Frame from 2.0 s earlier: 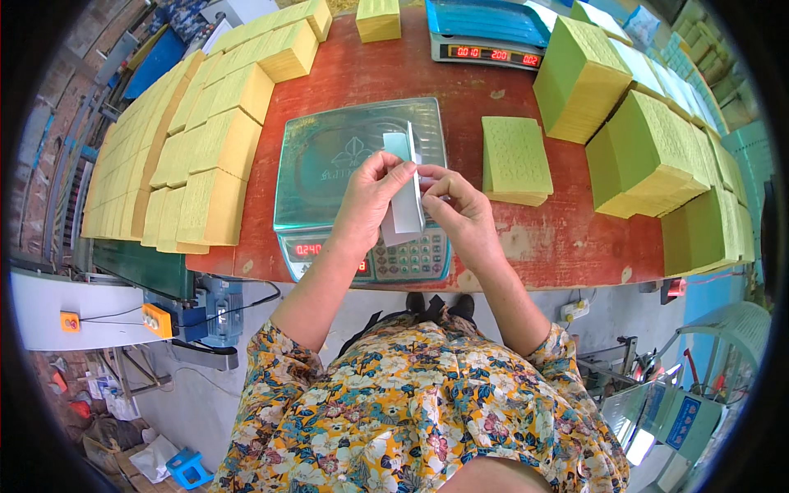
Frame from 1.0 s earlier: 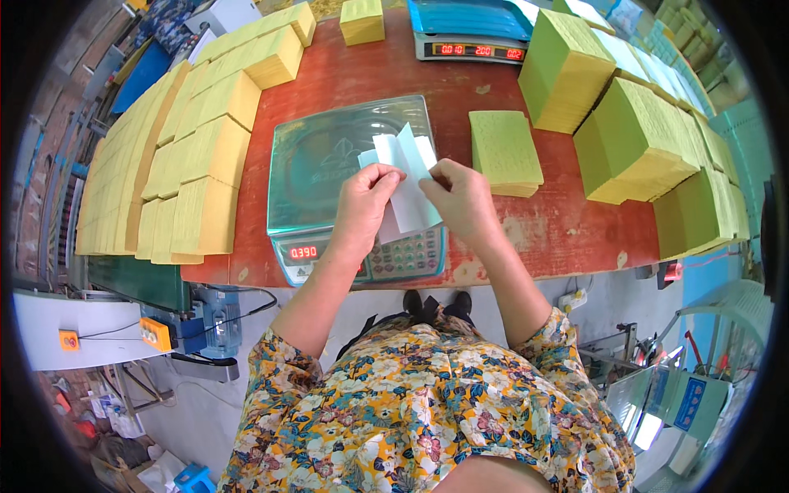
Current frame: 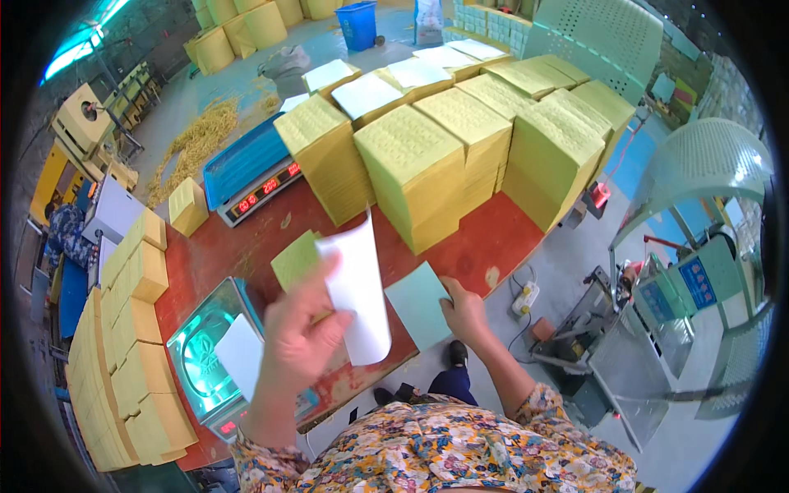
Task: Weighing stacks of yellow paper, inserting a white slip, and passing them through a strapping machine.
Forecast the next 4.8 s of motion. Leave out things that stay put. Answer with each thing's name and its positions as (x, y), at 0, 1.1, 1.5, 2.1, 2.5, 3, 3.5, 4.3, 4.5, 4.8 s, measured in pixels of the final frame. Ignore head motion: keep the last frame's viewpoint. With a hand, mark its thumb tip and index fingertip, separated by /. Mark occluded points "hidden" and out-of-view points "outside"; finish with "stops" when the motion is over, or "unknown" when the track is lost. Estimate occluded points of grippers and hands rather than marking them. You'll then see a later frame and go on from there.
tall yellow paper stack: (411, 175) (411, 175) (411, 175) (426, 218) (464, 318) (494, 311) (605, 357) (593, 360) (601, 362) (606, 363)
white paper slip: (356, 290) (398, 147) (401, 145) (414, 190) (472, 299) (407, 320) hidden hidden hidden hidden
white paper slip: (420, 304) (446, 299) (452, 293) (470, 289) (490, 341) (546, 362) (618, 403) (617, 377) (624, 377) (634, 376)
left hand: (343, 307)/(332, 254) (370, 156)/(356, 137) (372, 124)/(357, 104) (412, 162)/(406, 151) (460, 274)/(466, 242) (446, 297)/(458, 272) (580, 325)/(586, 310) (564, 313)/(563, 318) (570, 315)/(570, 322) (569, 318)/(567, 322)
right hand: (444, 300)/(444, 280) (462, 288)/(454, 277) (477, 279)/(468, 274) (473, 269)/(467, 263) (479, 325)/(479, 332) (547, 351)/(547, 343) (619, 397)/(621, 395) (614, 392)/(616, 380) (620, 390)/(625, 378) (637, 387)/(627, 381)

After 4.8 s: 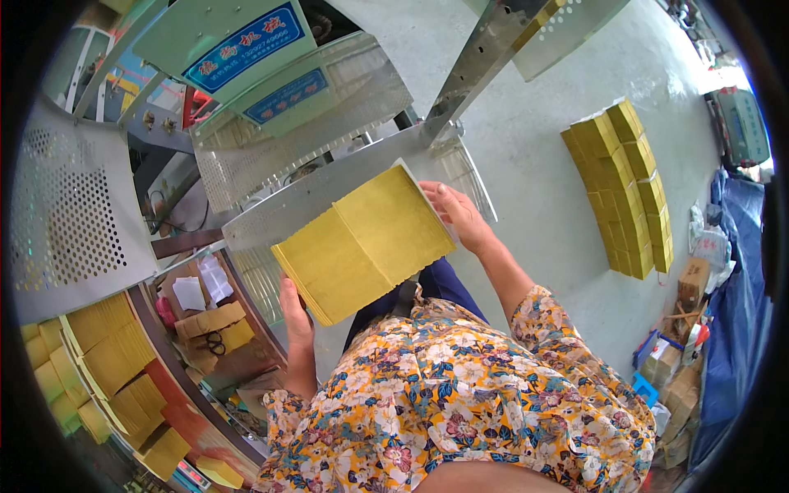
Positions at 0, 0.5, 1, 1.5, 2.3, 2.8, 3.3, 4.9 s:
tall yellow paper stack: (362, 243) (359, 241) (361, 241) (360, 245) (375, 170) (362, 168) (363, 168) (371, 204)
white paper slip: (414, 185) (411, 178) (416, 180) (434, 163) (462, 139) hidden hidden hidden
left hand: (283, 282)/(296, 264) (282, 280)/(296, 264) (281, 281)/(297, 265) (279, 282)/(297, 266) (313, 241)/(305, 223) (317, 227)/(305, 208) (313, 226)/(306, 207) (299, 242)/(321, 240)
right hand: (434, 191)/(418, 191) (429, 201)/(419, 198) (434, 199)/(440, 204) (426, 207)/(421, 206) (440, 158)/(438, 147) (431, 170)/(425, 128) (359, 182)/(352, 124) (440, 160)/(428, 164)

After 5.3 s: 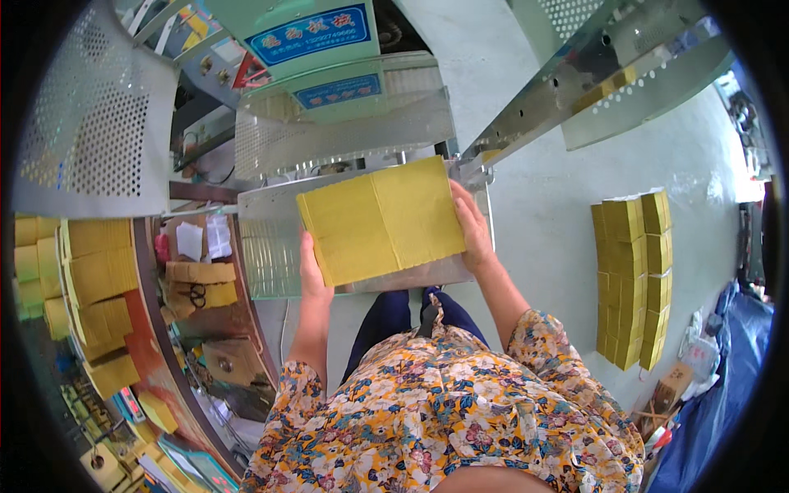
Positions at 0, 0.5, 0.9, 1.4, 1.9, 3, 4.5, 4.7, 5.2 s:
tall yellow paper stack: (382, 222) (372, 166) (372, 164) (374, 161) (372, 161) (367, 244) (374, 236) (389, 231) (390, 243)
white paper slip: hidden hidden hidden hidden hidden (423, 207) hidden hidden (436, 217)
left hand: (303, 235)/(322, 220) (310, 171)/(327, 158) (318, 168)/(324, 149) (320, 167)/(331, 157) (309, 172)/(324, 162) (296, 268)/(300, 258) (307, 255)/(314, 233) (312, 244)/(319, 227) (333, 283)/(338, 260)
right hand: (456, 201)/(447, 186) (444, 161)/(436, 140) (445, 154)/(438, 134) (441, 151)/(434, 133) (419, 140)/(413, 132) (440, 223)/(436, 216) (443, 225)/(439, 213) (448, 209)/(442, 193) (458, 219)/(447, 202)

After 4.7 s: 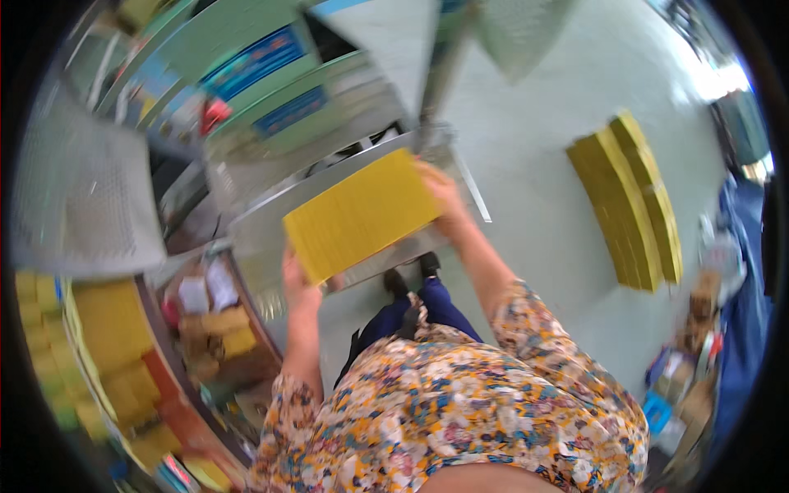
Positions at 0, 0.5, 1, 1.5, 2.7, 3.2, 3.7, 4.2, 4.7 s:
tall yellow paper stack: (362, 214) (388, 224) (616, 246) (649, 182) (621, 139) stops
white paper slip: hidden hidden hidden (614, 155) hidden hidden hidden (599, 126) hidden
left hand: (299, 253)/(301, 237) (330, 284)/(328, 264) (582, 221)/(567, 203) (628, 166)/(613, 153) (605, 136)/(595, 129) (602, 133)/(595, 125) (601, 137)/(592, 127) (607, 148)/(593, 137) (569, 224)/(547, 222)
right hand: (410, 179)/(400, 168) (422, 184)/(407, 174) (590, 249)/(576, 248) (634, 204)/(623, 206) (616, 169)/(609, 171) (617, 166)/(609, 167) (617, 168)/(610, 170) (612, 178)/(609, 183) (593, 200)/(590, 204)

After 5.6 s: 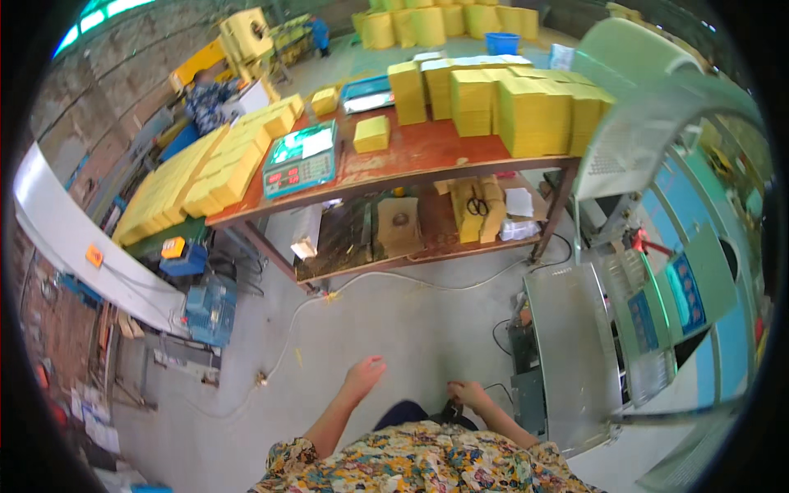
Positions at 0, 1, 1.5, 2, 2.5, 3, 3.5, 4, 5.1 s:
pile of white paper slips: (317, 143) (318, 135) (311, 126) (310, 128) (305, 126) (306, 128) (304, 133) (303, 134) (330, 107)
white paper slip: hidden hidden hidden hidden hidden hidden (311, 138) (317, 146) (381, 73)
white paper slip: hidden hidden hidden hidden hidden hidden (323, 144) (325, 143) (428, 149)
left hand: (380, 367)/(380, 361) (330, 147)/(320, 155) (320, 140)/(317, 149) (316, 144)/(319, 143) (314, 138)/(315, 140) (314, 142)/(314, 142) (315, 146)/(316, 145) (317, 148)/(318, 146) (363, 73)/(367, 74)
right hand: (449, 388)/(445, 386) (337, 153)/(335, 156) (325, 147)/(324, 146) (328, 147)/(326, 147) (322, 145)/(321, 145) (323, 144)/(322, 145) (334, 138)/(331, 133) (323, 143)/(332, 145) (437, 153)/(439, 150)

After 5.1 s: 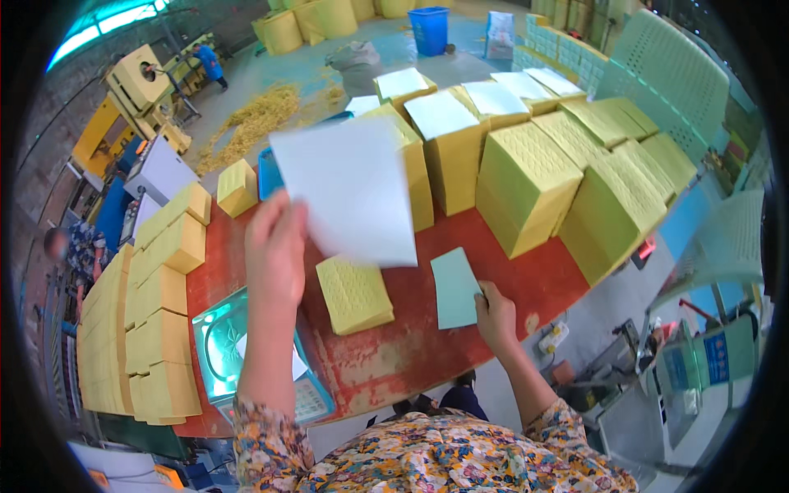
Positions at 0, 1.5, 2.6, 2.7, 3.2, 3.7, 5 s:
tall yellow paper stack: (409, 166) (409, 166) (409, 166) (409, 166) (388, 186) (390, 190) (497, 388)
white paper slip: (349, 191) (352, 144) (369, 150) (368, 153) (366, 148) (375, 149) hidden
white paper slip: (456, 288) (439, 305) (424, 275) (407, 259) (405, 257) (412, 261) (510, 425)
left hand: (303, 207)/(313, 201) (330, 145)/(330, 156) (367, 132)/(359, 120) (370, 134)/(363, 125) (365, 133)/(355, 123) (376, 137)/(368, 132) (465, 322)/(480, 286)
right hand: (475, 297)/(475, 288) (466, 304)/(461, 297) (443, 251)/(439, 247) (426, 240)/(423, 236) (427, 249)/(423, 244) (415, 229)/(414, 229) (513, 413)/(510, 413)

